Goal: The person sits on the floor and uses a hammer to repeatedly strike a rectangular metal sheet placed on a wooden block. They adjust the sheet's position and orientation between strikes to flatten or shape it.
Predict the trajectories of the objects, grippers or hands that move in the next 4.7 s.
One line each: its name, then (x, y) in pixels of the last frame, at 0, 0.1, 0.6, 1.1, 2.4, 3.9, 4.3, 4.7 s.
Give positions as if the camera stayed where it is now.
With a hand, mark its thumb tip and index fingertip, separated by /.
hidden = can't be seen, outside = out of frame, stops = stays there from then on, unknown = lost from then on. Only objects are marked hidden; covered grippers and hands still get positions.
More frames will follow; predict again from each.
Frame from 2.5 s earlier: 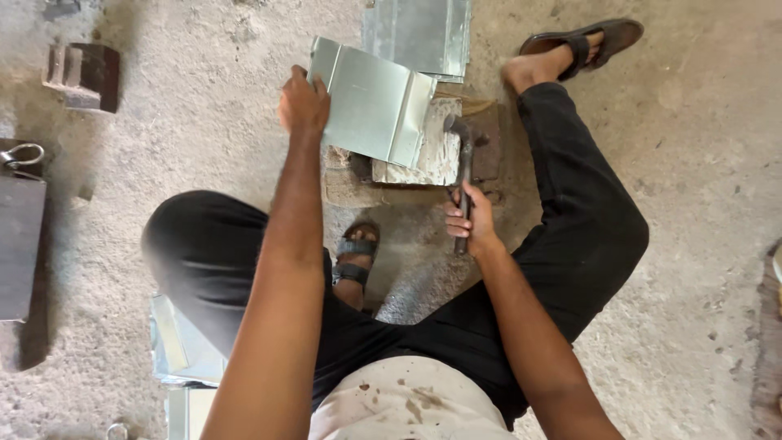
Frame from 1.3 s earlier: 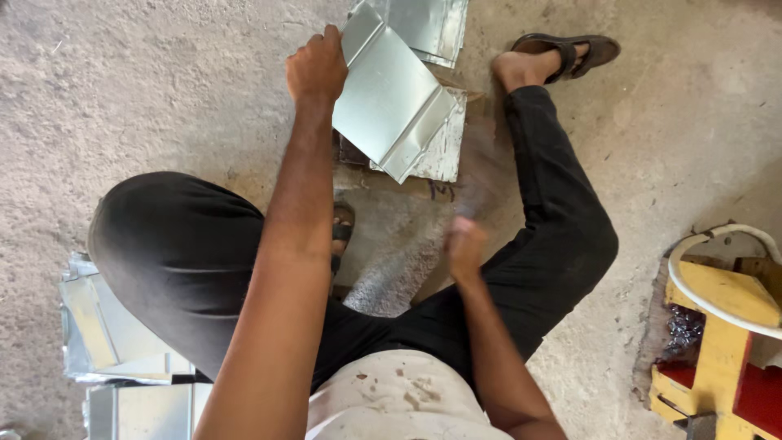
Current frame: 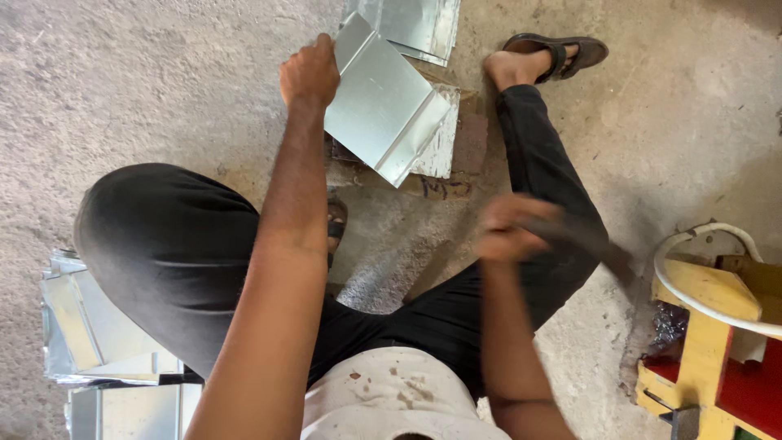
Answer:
ball-peen hammer: (574, 238) (446, 177) (709, 297) (734, 235) (714, 207) (713, 280) (473, 184) (660, 217)
left hand: (330, 48)/(323, 55) (330, 44)/(323, 50) (328, 53)/(322, 57) (324, 54)/(318, 53) (322, 61)/(319, 61) (324, 60)/(316, 65) (319, 60)/(313, 63) (318, 61)/(310, 68)
right hand: (554, 244)/(517, 213) (464, 198)/(450, 209) (642, 268)/(608, 226) (746, 269)/(682, 211) (682, 238)/(610, 222) (671, 292)/(623, 255) (479, 217)/(469, 240) (567, 222)/(545, 211)

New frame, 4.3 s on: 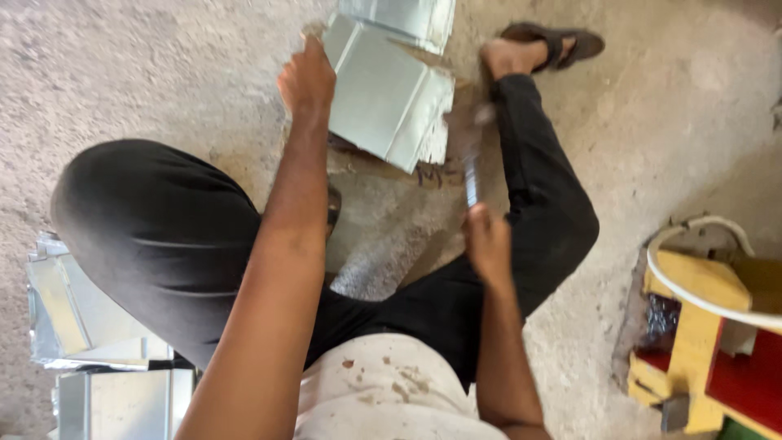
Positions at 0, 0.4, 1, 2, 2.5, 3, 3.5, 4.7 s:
ball-peen hammer: (472, 174) (658, 206) (699, 268) (478, 169) (465, 188) (538, 165) (491, 142) (446, 149)
ridged rectangular metal sheet: (382, 93) (382, 90) (376, 85) (372, 86) (372, 79) (372, 82) (380, 91) (371, 85)
right hand: (478, 207)/(468, 230) (564, 211)/(543, 200) (658, 279)/(620, 231) (469, 201)/(474, 225) (455, 213)/(449, 224) (498, 194)/(485, 193) (476, 169)/(465, 180) (448, 170)/(436, 191)

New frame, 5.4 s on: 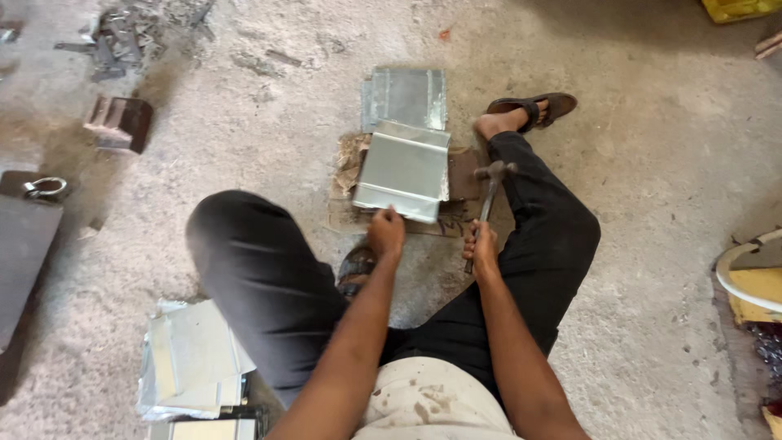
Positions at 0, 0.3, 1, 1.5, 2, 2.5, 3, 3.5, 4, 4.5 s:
ball-peen hammer: (486, 208) (486, 211) (654, 247) (495, 129) (459, 156) (453, 186) (431, 189) (432, 194) (431, 194) (436, 200)
ridged rectangular metal sheet: (404, 170) (414, 174) (412, 169) (409, 170) (385, 162) (384, 145) (380, 140) (379, 140) (379, 140) (387, 133)
left hand: (391, 206)/(391, 216) (357, 203)/(366, 213) (378, 170)/(367, 169) (386, 155)/(364, 155) (358, 162)/(345, 172) (358, 143)/(347, 154) (354, 147)/(344, 154) (352, 144)/(339, 151) (357, 143)/(342, 150) (374, 133)/(345, 143)
right hand: (476, 219)/(473, 229) (478, 228)/(475, 235) (647, 330)/(591, 309) (511, 171)/(490, 174) (466, 165)/(461, 167) (459, 201)/(455, 215) (429, 197)/(434, 195) (425, 202)/(430, 210) (426, 204)/(429, 209) (436, 212)/(438, 230)

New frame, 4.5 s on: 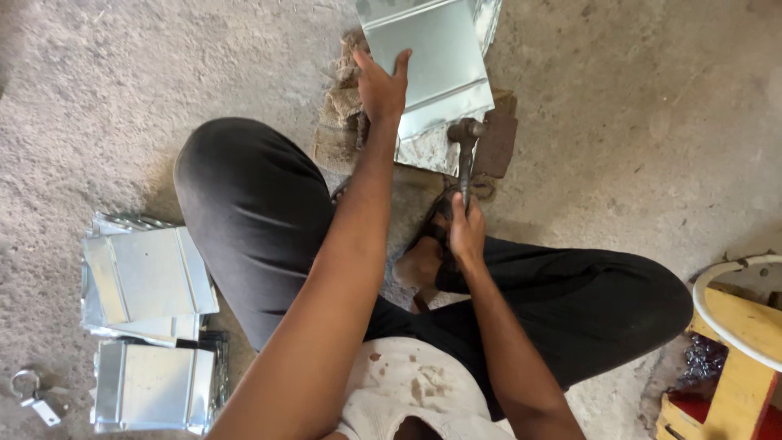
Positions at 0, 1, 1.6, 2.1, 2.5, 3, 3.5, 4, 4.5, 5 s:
ball-peen hammer: (464, 177) (724, 197) (559, 139) (475, 167) outside (674, 123) (498, 142) (593, 168) (716, 167) (721, 140)
ridged rectangular metal sheet: (426, 57) (433, 65) (430, 56) (430, 56) (433, 64) (422, 65) (410, 58) (416, 65) (422, 63) (425, 60)
left hand: (409, 54)/(364, 53) (410, 57)/(382, 55) (406, 54)/(380, 54) (405, 54)/(378, 54) (407, 60)/(381, 58) (395, 60)/(370, 58) (382, 59)/(355, 50) (411, 72)/(351, 57) (417, 68)/(358, 55) (417, 66)/(359, 51)
right hand: (460, 195)/(454, 211) (663, 237)/(623, 237) (564, 202)/(531, 210) (492, 190)/(477, 203) (770, 339)/(712, 274) (620, 195)/(595, 193) (509, 175)/(494, 184) (556, 191)/(536, 183) (619, 199)/(589, 192) (621, 204)/(591, 195)

